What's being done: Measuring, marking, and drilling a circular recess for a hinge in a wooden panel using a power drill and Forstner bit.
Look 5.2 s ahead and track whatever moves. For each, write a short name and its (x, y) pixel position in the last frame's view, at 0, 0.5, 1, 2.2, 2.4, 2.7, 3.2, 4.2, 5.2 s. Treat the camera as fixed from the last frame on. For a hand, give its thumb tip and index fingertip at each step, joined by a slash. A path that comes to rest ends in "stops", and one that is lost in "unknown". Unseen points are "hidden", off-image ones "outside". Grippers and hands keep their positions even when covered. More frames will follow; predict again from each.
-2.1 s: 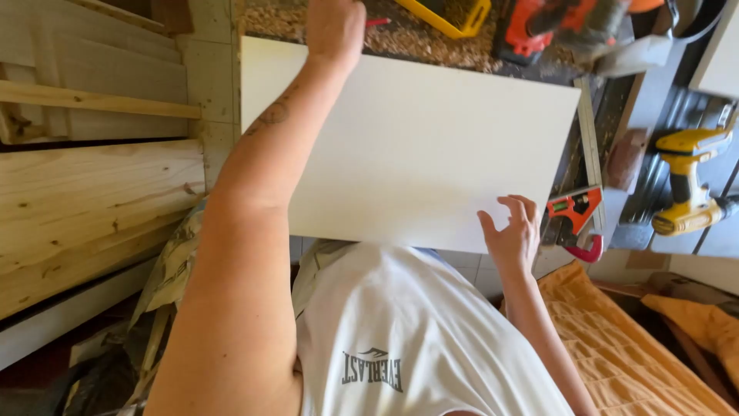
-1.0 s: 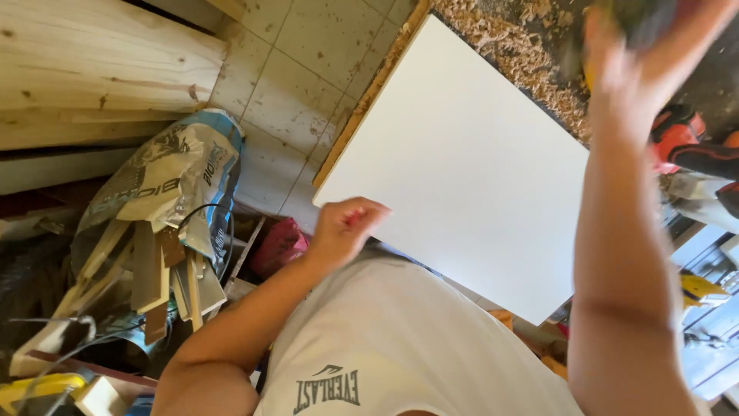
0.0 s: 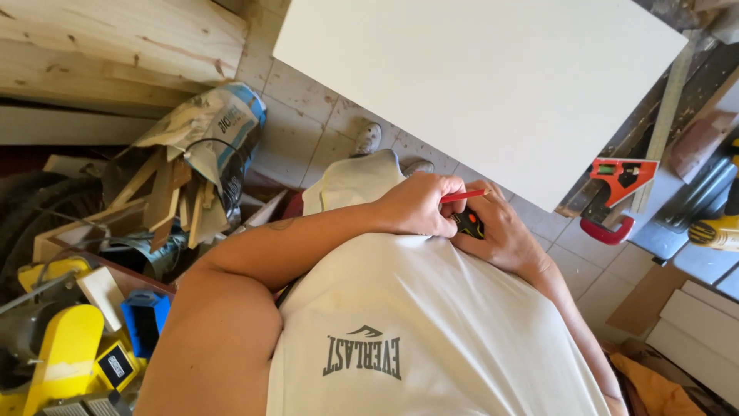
red pencil: (462, 195) (385, 143) (369, 140) (253, 19) (262, 25) (261, 27) (276, 37) (295, 71) (304, 78)
black and yellow tape measure: (466, 224) (407, 175) (388, 175) (561, 216) (556, 210) (553, 208) (553, 208) (577, 210) (577, 213)
left hand: (450, 229)/(456, 214) (392, 182)/(389, 165) (370, 173)/(365, 162) (277, 43)/(271, 48) (285, 46)/(272, 48) (287, 52)/(269, 49) (290, 55)/(281, 51) (312, 72)/(314, 79) (316, 83)/(316, 85)
right hand: (448, 238)/(456, 213) (377, 211)/(402, 154) (360, 191)/(389, 165) (554, 220)/(559, 221) (554, 216)/(555, 227) (554, 213)/(551, 225) (555, 208)/(550, 224) (563, 202)/(565, 212) (561, 202)/(569, 209)

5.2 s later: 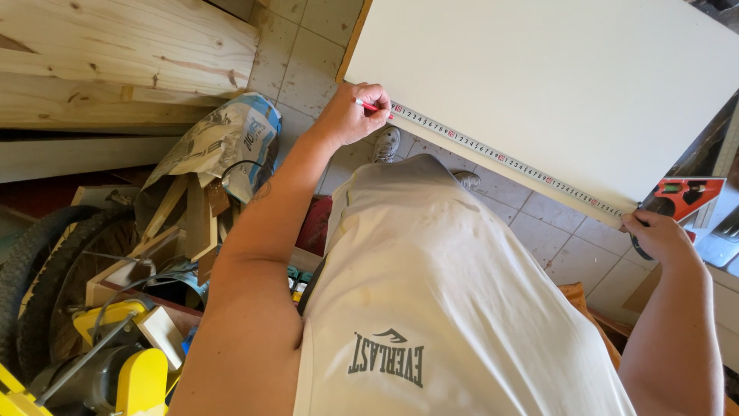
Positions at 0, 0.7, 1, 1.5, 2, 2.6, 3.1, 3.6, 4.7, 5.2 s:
red pencil: (372, 107) (495, 167) (501, 166) (548, 189) (573, 196) (565, 195) (557, 174) (507, 199) (508, 177) (657, 126)
black and yellow tape measure: (639, 222) (636, 218) (635, 215) (632, 210) (628, 207) (628, 207) (648, 225) (616, 202) (655, 90) (655, 90)
orange combination square with steel ruler: (707, 183) (707, 183) (707, 183) (707, 183) (707, 183) (707, 183) (707, 183) (707, 183) (707, 183) (686, 173)
left hand: (384, 111)/(384, 114) (507, 173)/(510, 171) (518, 168)/(517, 167) (566, 190)/(565, 193) (581, 202)/(585, 200) (575, 198)/(577, 198) (564, 178)/(577, 177) (515, 199)/(517, 205) (522, 184)/(525, 183) (634, 145)/(685, 128)
right hand: (623, 212)/(627, 217) (624, 220)/(617, 225) (629, 220)/(620, 228) (634, 219)/(626, 229) (628, 217)/(622, 225) (626, 218)/(619, 224) (643, 226)/(635, 237) (605, 204)/(605, 219) (684, 192)/(726, 197) (678, 197)/(705, 201)

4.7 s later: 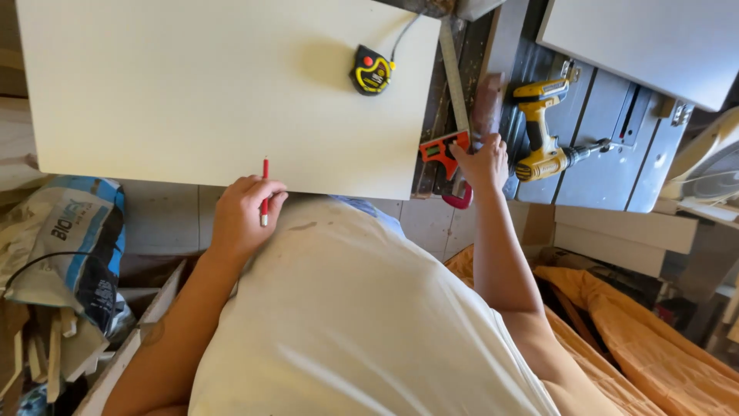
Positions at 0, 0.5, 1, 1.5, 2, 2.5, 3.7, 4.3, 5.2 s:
red pencil: (264, 192) (365, 106) (356, 71) (348, 35) (378, 160) (374, 147) (387, 177) stops
black and yellow tape measure: (371, 72) (371, 72) (351, 79) (335, 63) (327, 57) stops
orange combination square with steel ruler: (460, 127) (454, 131) (448, 163) (434, 211) (351, 200) (357, 187) (357, 195) (353, 195) (359, 195)
left hand: (283, 193)/(284, 193) (364, 127)/(379, 103) (350, 84)/(349, 71) (345, 90)/(357, 49) (360, 178)/(381, 172) (362, 174)/(378, 162) (389, 193)/(389, 192) (386, 189)/(384, 188) (382, 188)/(384, 185)
right hand: (450, 150)/(482, 144) (458, 153)/(477, 150) (468, 165)/(474, 173) (453, 222)/(450, 215) (351, 233)/(354, 238) (354, 207)/(348, 221) (361, 205)/(352, 216) (355, 207)/(353, 212) (355, 206)/(379, 201)

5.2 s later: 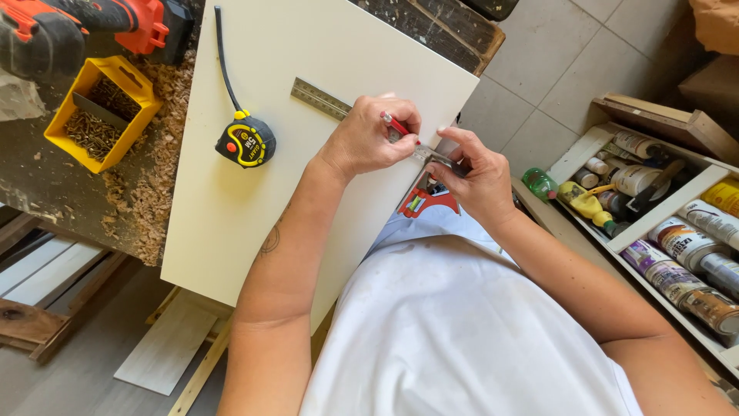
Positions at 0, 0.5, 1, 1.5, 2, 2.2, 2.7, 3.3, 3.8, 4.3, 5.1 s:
red pencil: (398, 126) (400, 127) (400, 127) (400, 128) (402, 127) (398, 127) (328, 179) (327, 304) (335, 365) (345, 338) (354, 332)
orange combination square with steel ruler: (420, 153) (422, 153) (422, 153) (422, 153) (422, 154) (422, 154) (415, 140) (347, 203) (314, 319) (315, 284) (312, 310)
left hand: (416, 137)/(411, 137) (417, 135)/(413, 138) (418, 134)/(415, 136) (418, 134)/(413, 137) (418, 133)/(417, 137) (416, 135)/(417, 136) (347, 172)/(356, 165) (346, 283)/(325, 284) (358, 352)/(321, 358) (342, 326)/(328, 332) (361, 325)/(356, 333)
right hand: (430, 166)/(441, 133) (433, 166)/(442, 133) (431, 165)/(441, 133) (431, 165)/(442, 131) (430, 167)/(442, 131) (428, 168)/(440, 131) (450, 162)/(458, 153) (387, 203)/(383, 192) (343, 286)/(344, 288) (361, 249)/(367, 259) (336, 313)/(290, 311)

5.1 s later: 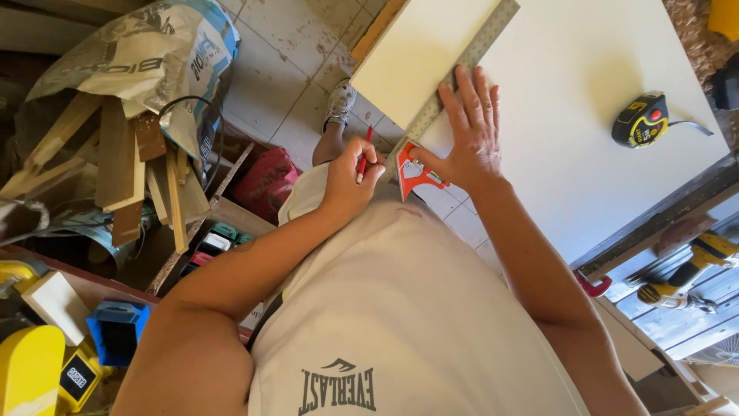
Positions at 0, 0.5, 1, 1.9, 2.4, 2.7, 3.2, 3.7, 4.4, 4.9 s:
red pencil: (364, 156) (359, 148) (376, 95) (391, 112) (391, 112) (392, 113) (394, 113) stops
left hand: (378, 169)/(371, 163) (377, 160)/(369, 157) (395, 99)/(398, 98) (399, 122)/(400, 120) (399, 121)/(399, 121) (400, 122)/(399, 121) (403, 121)/(404, 119) (408, 115)/(409, 115) stops

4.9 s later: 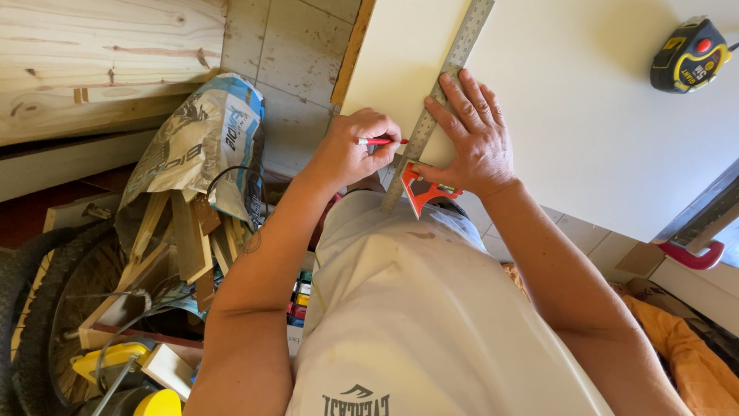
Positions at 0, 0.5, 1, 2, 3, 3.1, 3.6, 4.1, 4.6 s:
red pencil: (380, 141) (381, 142) (378, 141) (380, 148) (379, 143) (380, 143) (356, 142) (395, 194) (542, 249)
orange combination square with steel ruler: (420, 133) (421, 134) (422, 133) (420, 133) (420, 133) (420, 133) (423, 137) (450, 146) (621, 218)
left hand: (396, 142)/(394, 143) (396, 142)/(393, 144) (392, 142)/(392, 144) (392, 152)/(390, 153) (392, 146)/(393, 147) (392, 147)/(393, 147) (388, 127)/(397, 128) (425, 214)/(401, 218) (566, 267)/(549, 262)
right hand: (409, 162)/(427, 100) (410, 164)/(429, 101) (409, 165)/(428, 102) (408, 163)/(427, 101) (409, 163)/(427, 101) (410, 163)/(428, 101) (411, 167)/(430, 103) (448, 177)/(471, 130) (597, 245)/(632, 210)

